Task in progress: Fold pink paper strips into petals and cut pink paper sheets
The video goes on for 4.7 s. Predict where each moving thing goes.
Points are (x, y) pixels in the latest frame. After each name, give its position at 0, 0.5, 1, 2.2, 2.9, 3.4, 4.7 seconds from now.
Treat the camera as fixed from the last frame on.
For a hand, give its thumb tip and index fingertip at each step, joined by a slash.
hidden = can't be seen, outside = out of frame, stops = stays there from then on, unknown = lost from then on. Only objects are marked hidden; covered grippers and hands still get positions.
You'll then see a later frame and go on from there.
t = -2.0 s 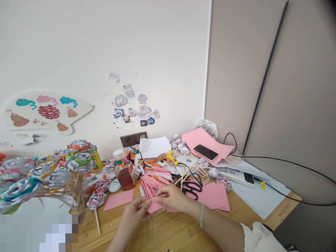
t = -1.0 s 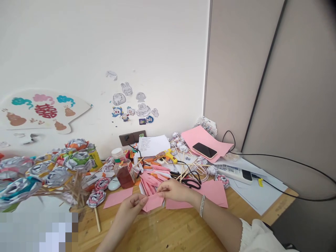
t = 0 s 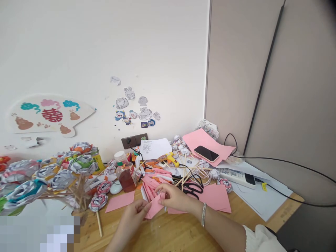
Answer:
folded pink paper petal: (155, 206) (156, 207) (157, 205) (152, 198) (151, 199) (153, 203) (157, 206)
left hand: (154, 203)/(146, 214) (154, 204)/(155, 206) (156, 206)/(149, 219) (148, 199)/(148, 197) (145, 196)/(146, 198) (152, 200)/(150, 201) (157, 203)/(156, 210)
right hand: (161, 203)/(155, 193) (163, 194)/(157, 192) (160, 191)/(159, 183) (159, 195)/(160, 194) (160, 193)/(157, 194) (159, 200)/(156, 200) (157, 203)/(157, 207)

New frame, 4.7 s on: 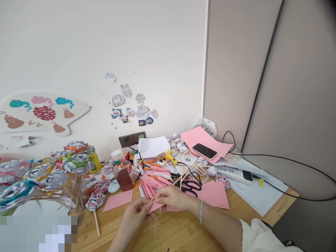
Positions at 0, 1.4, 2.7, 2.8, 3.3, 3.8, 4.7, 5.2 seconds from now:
folded pink paper petal: (155, 204) (154, 199) (153, 202) (152, 201) (152, 201) (150, 198) (149, 196) (149, 202)
left hand: (155, 201)/(154, 208) (151, 199)/(152, 198) (153, 202)/(153, 201) (152, 202)/(152, 200) (151, 201)/(151, 197) (149, 199)/(143, 191) (145, 195)/(145, 200) (144, 195)/(145, 205)
right hand: (155, 201)/(155, 205) (159, 192)/(157, 197) (155, 199)/(152, 198) (155, 198)/(152, 197) (156, 199)/(154, 200) (155, 196)/(153, 192) (155, 195)/(153, 192) (152, 206)/(153, 214)

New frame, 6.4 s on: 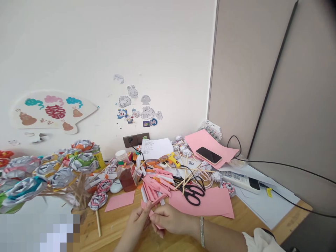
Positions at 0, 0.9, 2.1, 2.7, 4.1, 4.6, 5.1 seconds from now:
folded pink paper petal: (151, 215) (146, 210) (154, 205) (156, 207) hidden hidden hidden
pink paper rectangle: (120, 201) (120, 201) (127, 201) (142, 201) (154, 216) stops
left hand: (152, 203)/(148, 224) (140, 196)/(138, 215) (132, 202)/(129, 203) (139, 193)/(139, 198) (157, 205)/(160, 208) (157, 204)/(156, 216) (157, 205)/(156, 217)
right hand: (151, 216)/(159, 231) (153, 213)/(156, 227) (167, 196)/(161, 195) (159, 199)/(156, 200) (157, 201)/(162, 206) (157, 197)/(161, 206) (159, 195)/(164, 204)

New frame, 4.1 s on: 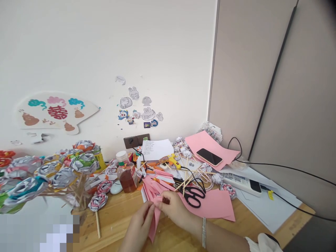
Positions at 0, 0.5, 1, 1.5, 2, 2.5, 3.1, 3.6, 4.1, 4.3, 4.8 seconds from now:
pink paper rectangle: (154, 218) (154, 218) (155, 217) (157, 213) (158, 212) (159, 209) (159, 210) (156, 218) (154, 225) (152, 225) (152, 222)
left hand: (157, 206)/(160, 209) (157, 205)/(156, 217) (158, 206)/(156, 219) (160, 209)/(159, 220) (163, 219)/(160, 219) (163, 225)/(161, 217) (165, 222)/(161, 220) (166, 220)/(160, 224) (163, 213)/(160, 224) (161, 210)/(159, 222) (160, 208)/(157, 220)
right hand: (157, 203)/(162, 208) (157, 199)/(161, 207) (159, 196)/(164, 206) (161, 192)/(164, 200) (161, 192)/(164, 199) (163, 190)/(165, 197) (161, 192)/(165, 200) (159, 196)/(163, 205) (157, 201)/(162, 209) (156, 202)/(161, 210) (156, 204)/(154, 204)

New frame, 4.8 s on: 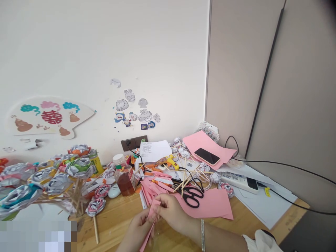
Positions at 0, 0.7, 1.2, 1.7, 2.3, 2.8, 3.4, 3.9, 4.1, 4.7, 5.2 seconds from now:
pink paper rectangle: (150, 225) (154, 210) (153, 220) (149, 224) (152, 220) (149, 224) (148, 225) (148, 224) (149, 224) stops
left hand: (158, 210)/(156, 222) (161, 216)/(160, 219) (159, 211)/(156, 225) (152, 204)/(159, 221) (157, 209)/(159, 205) (153, 207)/(156, 206) (154, 207)/(154, 214) (153, 209)/(151, 222) (153, 210)/(152, 221) (153, 209)/(154, 217) (153, 208)/(154, 214)
right hand: (154, 206)/(152, 207) (159, 197)/(156, 192) (158, 199)/(154, 195) (156, 204)/(153, 198) (155, 200)/(153, 202) (153, 207)/(151, 207) (152, 209)/(150, 210) (153, 207)/(152, 212) (152, 208)/(152, 213) (152, 209)/(153, 213) (153, 206)/(155, 209)

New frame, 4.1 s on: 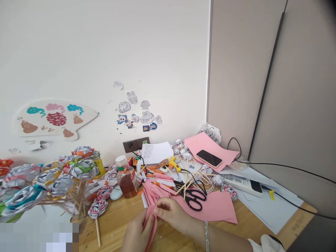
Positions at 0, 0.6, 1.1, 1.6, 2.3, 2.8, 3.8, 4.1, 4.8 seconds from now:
pink paper rectangle: (152, 227) (153, 228) (153, 227) (152, 229) (153, 231) (153, 232) (153, 233) (153, 234) (155, 239)
left hand: (156, 212)/(155, 224) (156, 212)/(157, 220) (156, 210)/(157, 216) (156, 210)/(156, 217) (156, 211)/(160, 212) (156, 213)/(160, 213) (157, 214)/(159, 218) (158, 214)/(159, 219) (156, 209)/(157, 216)
right hand: (155, 211)/(155, 216) (154, 211)/(156, 216) (156, 208)/(157, 212) (156, 208)/(157, 215) (158, 204)/(160, 215) (156, 206)/(158, 211) (158, 208)/(159, 212) (159, 209)/(160, 213) (158, 215)/(152, 210)

